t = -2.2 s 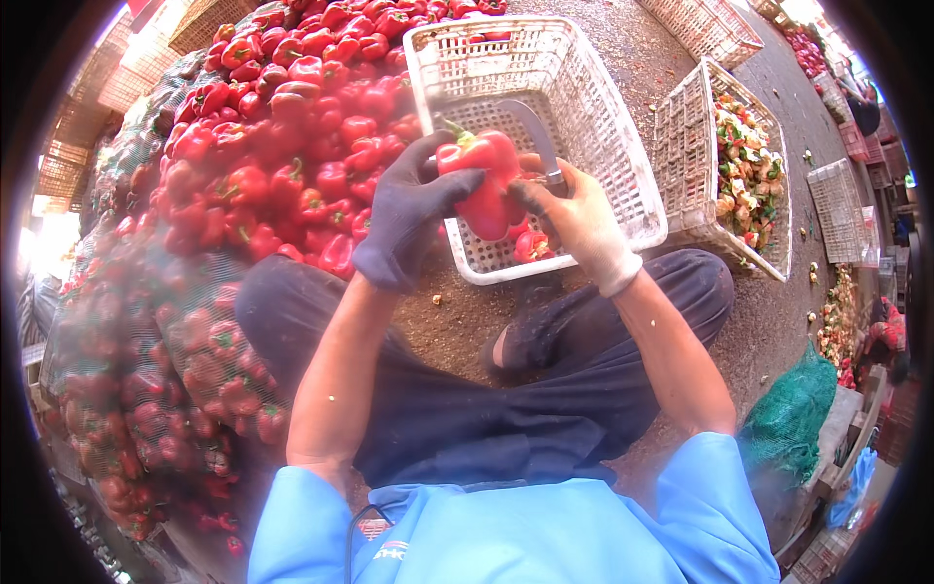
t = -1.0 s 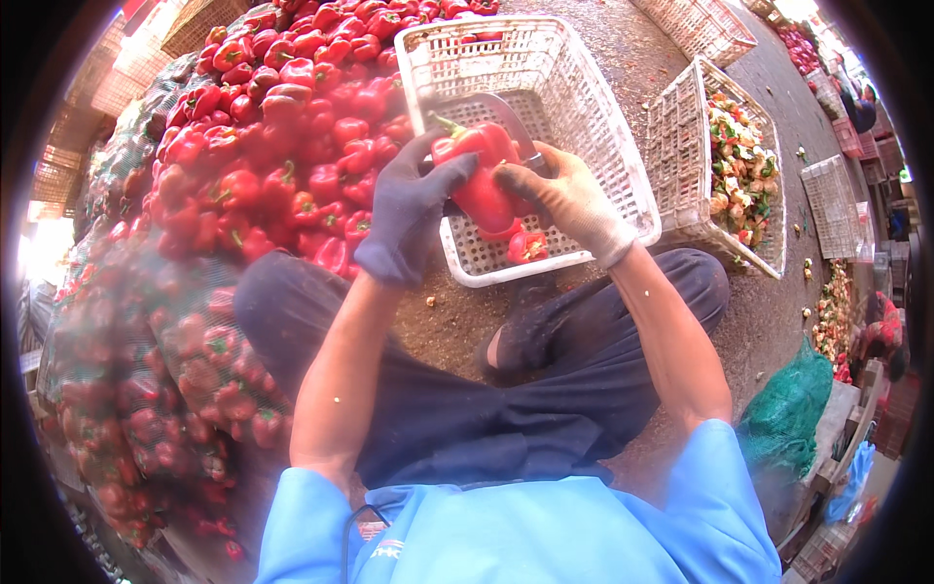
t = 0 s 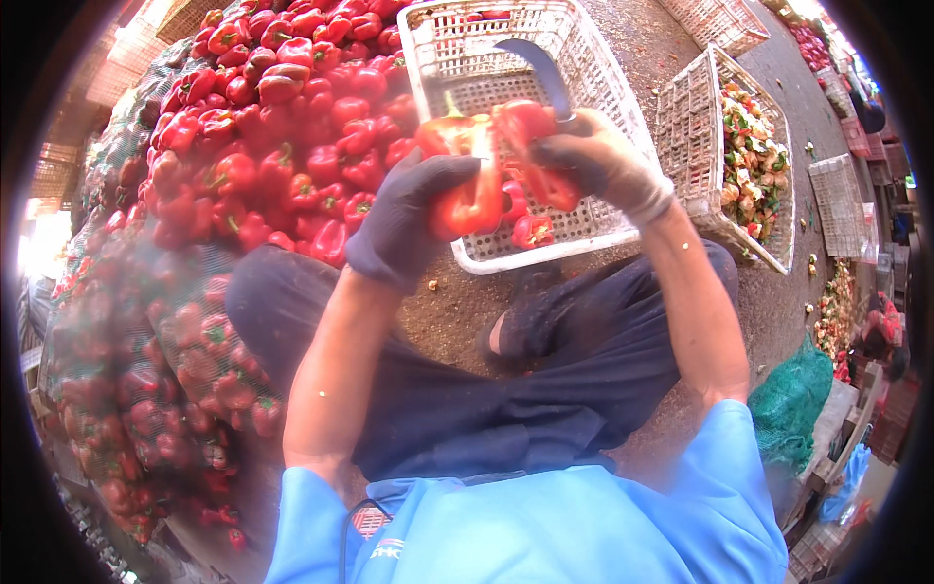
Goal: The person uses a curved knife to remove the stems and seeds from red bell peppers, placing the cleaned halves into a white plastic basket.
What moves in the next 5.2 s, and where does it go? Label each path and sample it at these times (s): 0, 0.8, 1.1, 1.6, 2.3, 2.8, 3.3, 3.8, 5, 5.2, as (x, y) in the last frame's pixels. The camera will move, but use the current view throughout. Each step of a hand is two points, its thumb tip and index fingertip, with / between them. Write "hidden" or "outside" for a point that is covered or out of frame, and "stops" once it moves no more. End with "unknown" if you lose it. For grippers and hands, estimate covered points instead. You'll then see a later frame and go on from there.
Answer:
curved knife: (552, 80) (507, 102) (524, 94) (589, 78) (740, 133) (745, 118) (748, 117) (752, 121) (759, 120) (753, 115)
red bell pepper: (474, 168) (494, 162) (496, 158) (484, 152) (549, 214) stops
left hand: (464, 158)/(481, 141) (498, 168)/(484, 125) (507, 162)/(490, 118) (507, 168)/(467, 123) (375, 167)/(351, 153) (375, 164)/(342, 157) (381, 172)/(341, 169) (366, 168)/(346, 163) (393, 155)/(356, 166) (395, 155)/(359, 159)
right hand: (536, 138)/(530, 147) (485, 130)/(493, 155) (503, 126)/(496, 150) (544, 144)/(542, 124) (715, 143)/(701, 136) (717, 132)/(703, 136) (717, 136)/(700, 133) (718, 152)/(706, 135) (713, 165)/(712, 142) (713, 160)/(708, 136)

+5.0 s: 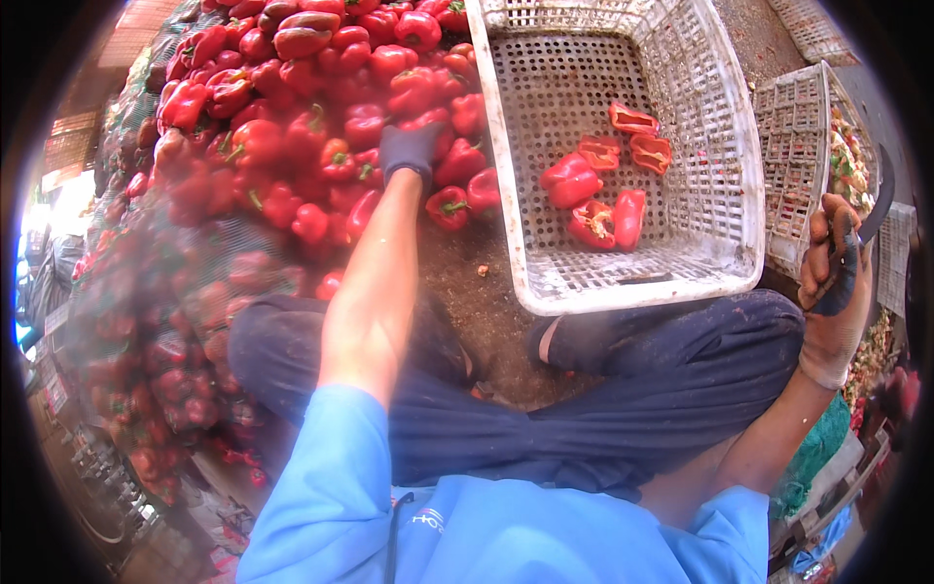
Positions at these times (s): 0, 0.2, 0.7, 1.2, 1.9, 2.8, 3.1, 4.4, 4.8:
curved knife: (879, 207) (878, 207) (877, 210) (732, 156) (571, 127) (587, 182) (616, 90) (744, 86) (654, 101)
large red bell pepper: hidden hidden (417, 135) (433, 119) (533, 126) (477, 84) (537, 134) (600, 187) (570, 187)
left hand: (445, 118)/(401, 125) (448, 118)/(404, 117) (414, 111)/(392, 111) (401, 89)/(439, 81) (552, 155)/(504, 94) (449, 66)/(447, 56) (523, 101)/(526, 87) (554, 187)/(601, 131) (560, 182)/(592, 126)
right hand: (820, 232)/(825, 202) (824, 232)/(825, 200) (824, 233)/(823, 192) (697, 231)/(696, 159) (580, 180)/(584, 101) (598, 223)/(602, 178) (583, 142)/(585, 94) (714, 165)/(664, 108) (658, 153)/(657, 98)

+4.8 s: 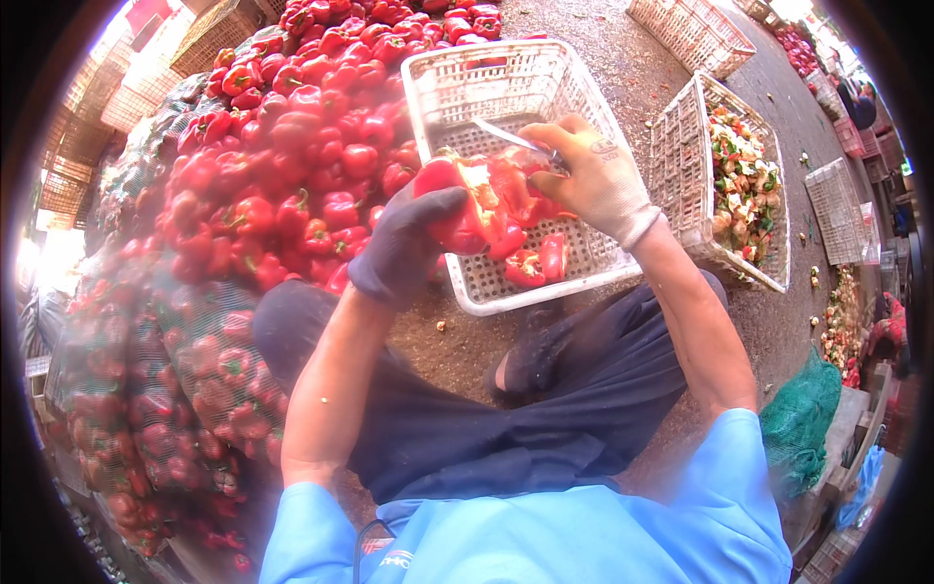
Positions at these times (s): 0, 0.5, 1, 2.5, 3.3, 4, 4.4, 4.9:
curved knife: (520, 142) (531, 158) (770, 157) (512, 144) (520, 130) (650, 115) (766, 181) (519, 242)
large red bell pepper: (474, 204) (484, 211) (486, 197) (498, 205) (491, 208) (458, 180) (493, 180) (492, 212)
left hand: (458, 189)/(482, 166) (463, 191)/(489, 178) (472, 194)/(491, 169) (503, 228)/(476, 148) (485, 160)/(473, 158) (440, 123)/(455, 131) (489, 138)/(457, 120) (299, 135)/(318, 121)
right hand: (531, 174)/(521, 139) (544, 176)/(542, 167) (741, 169)/(753, 157) (487, 185)/(487, 189) (483, 180)/(498, 172) (625, 127)/(602, 146) (751, 186)/(765, 190) (532, 254)/(535, 248)

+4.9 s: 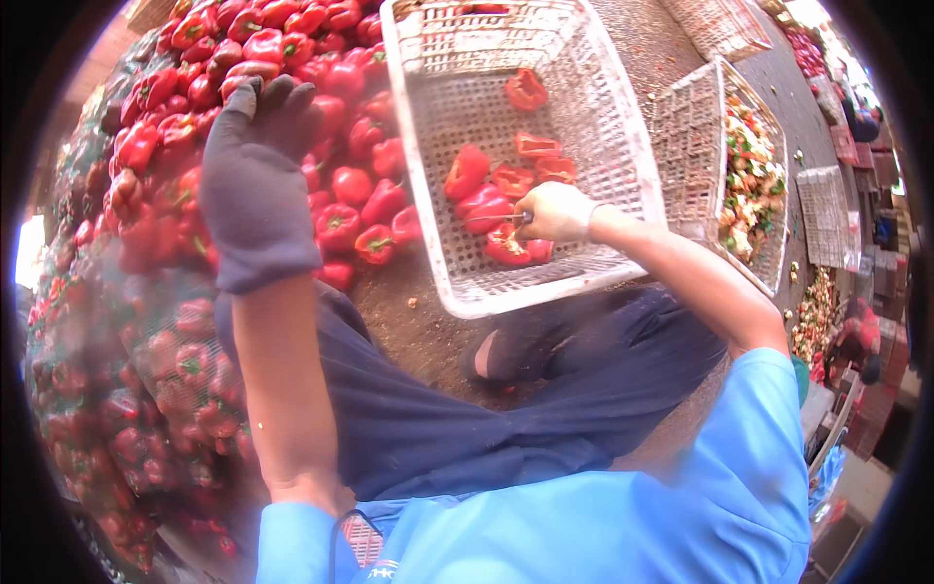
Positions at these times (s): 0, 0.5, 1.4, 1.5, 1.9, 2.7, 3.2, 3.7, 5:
curved knife: (499, 216) (482, 230) (720, 135) (739, 150) (756, 179) (726, 186) (773, 228) (763, 189) (542, 146)
red bell pepper half: (485, 209) (486, 212) (636, 181) (651, 189) (680, 154) (711, 170) (704, 141) (562, 98) (496, 175)
left hand: (232, 105)/(259, 82) (222, 137)/(272, 98) (636, 223)/(674, 130) (650, 225)/(700, 151) (712, 177)/(698, 139) (742, 189)/(732, 168) (739, 168)/(737, 138) (620, 121)/(606, 79) (525, 217)/(529, 163)
right hand: (514, 232)/(517, 224) (488, 249)/(506, 254) (688, 158)/(669, 164) (703, 164)/(689, 170) (734, 214)/(735, 189) (719, 214)/(734, 183) (744, 242)/(751, 239) (740, 207)/(730, 196) (532, 203)/(529, 195)

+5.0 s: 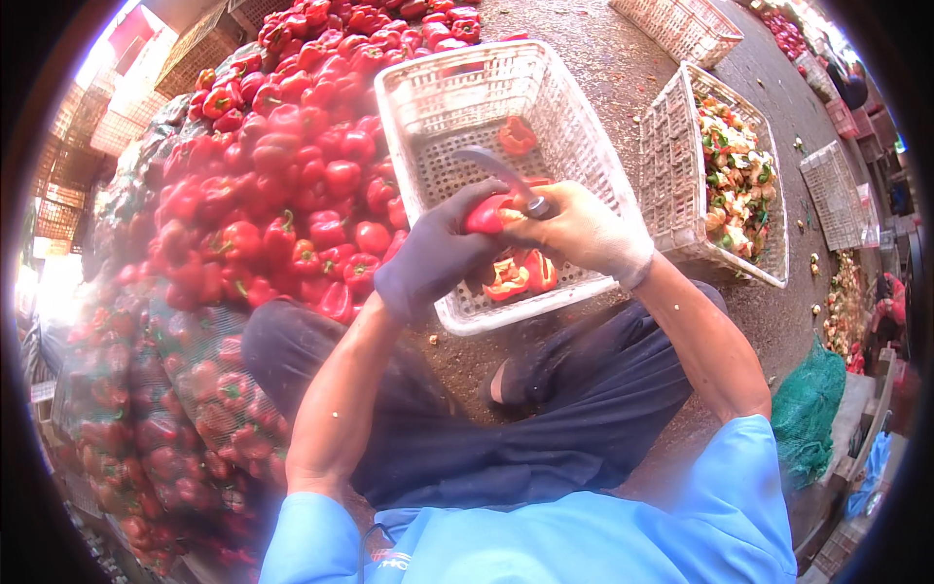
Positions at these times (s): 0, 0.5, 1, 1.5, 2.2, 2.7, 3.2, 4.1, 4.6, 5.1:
curved knife: (511, 178) (713, 128) (755, 168) (702, 152) (731, 167) (739, 160) (432, 133) (667, 174) (722, 201) (756, 212)
red bell pepper with orange blemish: hidden (238, 241) (238, 241) (238, 241) (243, 237) (280, 206) (366, 221) (672, 223) (757, 225) (781, 235)
red bell pepper half: (493, 213) (522, 209) (527, 212) (527, 212) (527, 212) (527, 212) hidden hidden hidden hidden
left hand: (502, 239)/(505, 195) (507, 233)/(498, 182) (281, 245)/(259, 213) (292, 237)/(292, 220) (292, 236)/(293, 216) (276, 218)/(258, 195) (346, 224)/(351, 145) (621, 177)/(640, 174) (721, 172)/(729, 190) (741, 191)/(745, 208)
right hand: (508, 227)/(509, 222) (693, 158)/(685, 157) (732, 184)/(730, 187) (687, 177)/(683, 182) (709, 185)/(703, 193) (711, 180)/(704, 182) (410, 186)/(411, 190) (650, 200)/(646, 212) (731, 229)/(734, 203) (735, 231)/(738, 218)

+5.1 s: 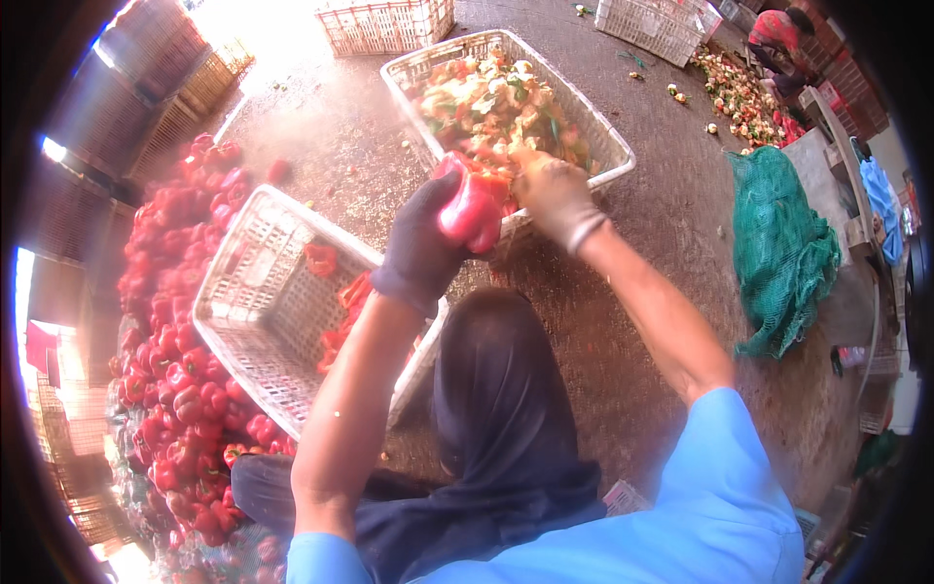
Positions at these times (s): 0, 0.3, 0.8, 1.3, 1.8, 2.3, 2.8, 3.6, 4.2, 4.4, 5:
curved knife: (521, 149) (550, 131) (295, 293) (296, 351) (299, 358) (303, 320) (273, 333) (276, 355) (240, 335) (271, 313) (298, 317)
red bell pepper with orange blemish: (471, 204) (398, 236) (282, 406) (255, 432) (259, 420) (239, 415) (269, 415) (275, 418) (302, 406) (310, 390) hidden
left hand: (452, 171)/(485, 172) (385, 209)/(416, 190) (297, 375)/(302, 328) (278, 404)/(258, 379) (297, 397)/(256, 390) (259, 397)/(233, 380) (308, 400)/(268, 376) (291, 388)/(278, 387) (295, 367)/(299, 366) (300, 358)/(302, 359) (303, 374)/(303, 359)
right hand: (528, 180)/(524, 163) (542, 160)/(549, 150) (295, 345)/(303, 325) (322, 378)/(300, 347) (305, 386)/(304, 362) (314, 366)/(324, 347) (281, 380)/(301, 364) (290, 406)/(300, 379) (248, 384)/(273, 388) (279, 353)/(295, 359) (293, 361)/(312, 359)

